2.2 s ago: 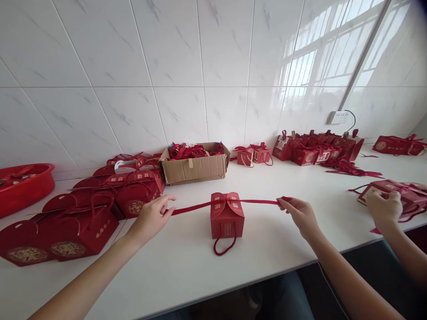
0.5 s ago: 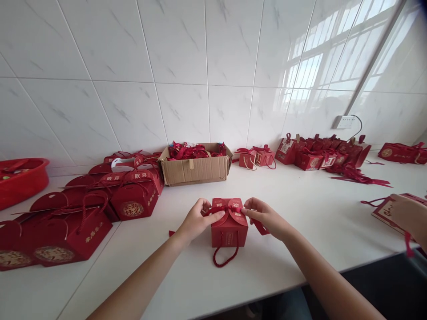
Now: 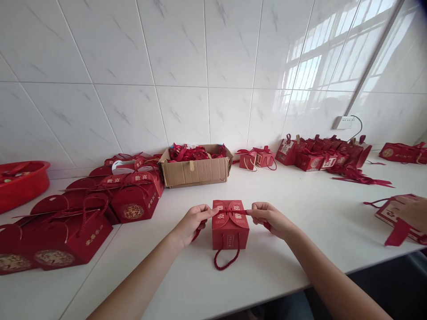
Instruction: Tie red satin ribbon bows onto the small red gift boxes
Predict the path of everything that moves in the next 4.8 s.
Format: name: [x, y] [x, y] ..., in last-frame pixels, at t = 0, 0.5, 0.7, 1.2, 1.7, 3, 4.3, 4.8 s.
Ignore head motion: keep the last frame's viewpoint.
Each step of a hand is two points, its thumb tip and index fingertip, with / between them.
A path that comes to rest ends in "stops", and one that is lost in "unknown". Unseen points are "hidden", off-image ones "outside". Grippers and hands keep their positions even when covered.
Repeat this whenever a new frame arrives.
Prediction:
red satin ribbon: [230, 212] [231, 214] [232, 212] [238, 202] [231, 205] [231, 208] [229, 204] [226, 205]
left hand: [220, 209]/[210, 217] [218, 211]/[204, 219] [216, 207]/[208, 205] [236, 197]/[233, 199] [218, 206]/[212, 207] [219, 208]/[212, 208] [229, 189]/[224, 192] [227, 210]/[224, 199]
right hand: [247, 211]/[261, 218] [252, 214]/[262, 220] [261, 209]/[264, 219] [245, 202]/[240, 198] [234, 203]/[231, 208] [232, 207]/[228, 210] [227, 203]/[235, 219] [228, 204]/[233, 202]

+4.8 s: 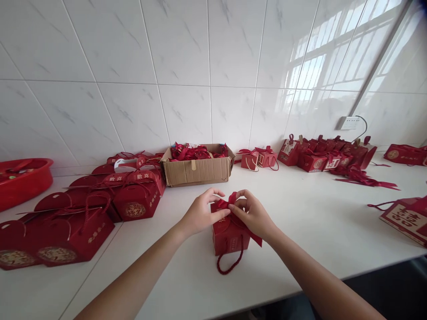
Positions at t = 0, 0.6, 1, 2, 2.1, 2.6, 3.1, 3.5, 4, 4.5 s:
red satin ribbon: [228, 205] [227, 206] [226, 209] [231, 223] [229, 222] [223, 226] [225, 227] [226, 228] [224, 227] [225, 222]
left hand: [229, 210]/[225, 199] [227, 208]/[224, 210] [227, 208]/[226, 209] [226, 215]/[232, 218] [226, 215]/[233, 219] [220, 212]/[223, 220] [226, 216]/[226, 214] [227, 219]/[225, 222] [222, 220]/[222, 220] [230, 211]/[223, 214]
right hand: [230, 204]/[235, 202] [230, 211]/[227, 211] [228, 213]/[232, 224] [238, 209]/[241, 208] [232, 211]/[233, 205] [240, 214]/[223, 223] [242, 216]/[226, 226] [241, 215]/[226, 227] [240, 215]/[226, 228] [240, 212]/[231, 218]

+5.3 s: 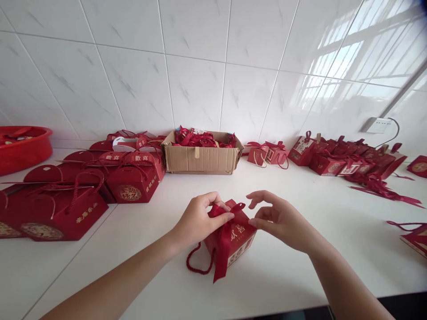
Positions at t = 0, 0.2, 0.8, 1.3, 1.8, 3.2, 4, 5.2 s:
red satin ribbon: [228, 220] [231, 220] [234, 220] [236, 220] stops
left hand: [234, 213]/[221, 214] [234, 214]/[222, 215] [236, 219]/[229, 216] [235, 212]/[221, 221] [237, 218]/[221, 222] [239, 220]/[225, 223] [217, 196]/[216, 217] [225, 198]/[230, 207]
right hand: [252, 220]/[249, 203] [249, 224]/[248, 208] [244, 210]/[241, 212] [246, 211]/[242, 212] [249, 207]/[247, 209] [248, 201]/[249, 203] [261, 191]/[253, 188] [236, 221]/[236, 219]

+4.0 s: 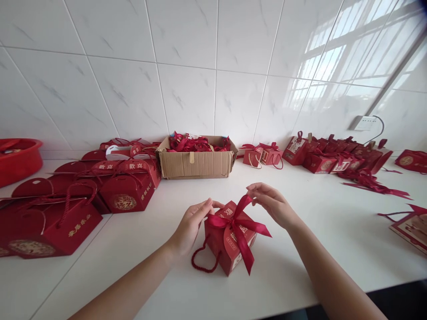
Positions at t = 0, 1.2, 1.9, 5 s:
small red gift box with gold characters and cream panel: [231, 239] [228, 241] [227, 239] [297, 163]
red satin ribbon: [234, 222] [231, 226] [232, 221] [300, 154]
small red gift box with round gold emblem: [57, 224] [57, 224] [57, 224] [166, 221]
left hand: [212, 201]/[211, 222] [220, 202]/[226, 211] [214, 200]/[225, 203] [152, 225]/[145, 197]
right hand: [256, 193]/[248, 191] [232, 224]/[231, 222] [242, 207]/[232, 204] [259, 198]/[255, 193]

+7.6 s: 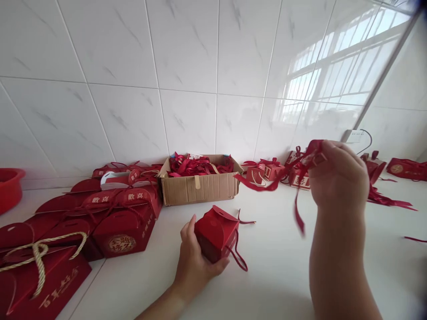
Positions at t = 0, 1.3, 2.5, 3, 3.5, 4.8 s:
small red gift box with round gold emblem: [217, 235] [233, 245] [233, 245] [229, 242] [228, 243] [227, 246]
red satin ribbon: [297, 166] [251, 205] [309, 202] [325, 216] [341, 229] [277, 274]
left hand: [223, 251]/[192, 217] [240, 198]/[237, 220] [220, 243]/[225, 259] [210, 233]/[224, 220] [239, 240]/[220, 224] [225, 223]/[226, 227]
right hand: [324, 146]/[324, 150] [267, 203]/[292, 218] [413, 137]/outside unknown

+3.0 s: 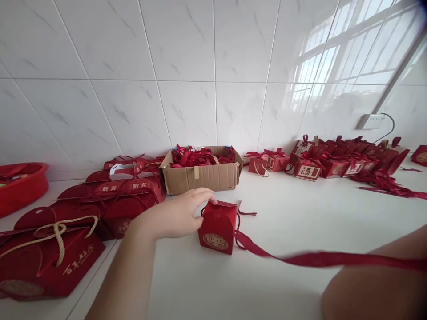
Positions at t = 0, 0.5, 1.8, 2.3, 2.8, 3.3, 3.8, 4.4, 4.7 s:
red satin ribbon: [309, 202] [326, 215] [264, 257] [264, 255] [243, 204] [248, 223] [250, 223] [232, 209] [230, 210]
left hand: [201, 219]/[216, 208] [229, 226]/[214, 212] [218, 210]/[219, 214] [214, 207]/[208, 213] [206, 210]/[206, 210] [206, 205]/[206, 206] [208, 205]/[205, 212] [181, 186]/[182, 190] [184, 180]/[183, 170]

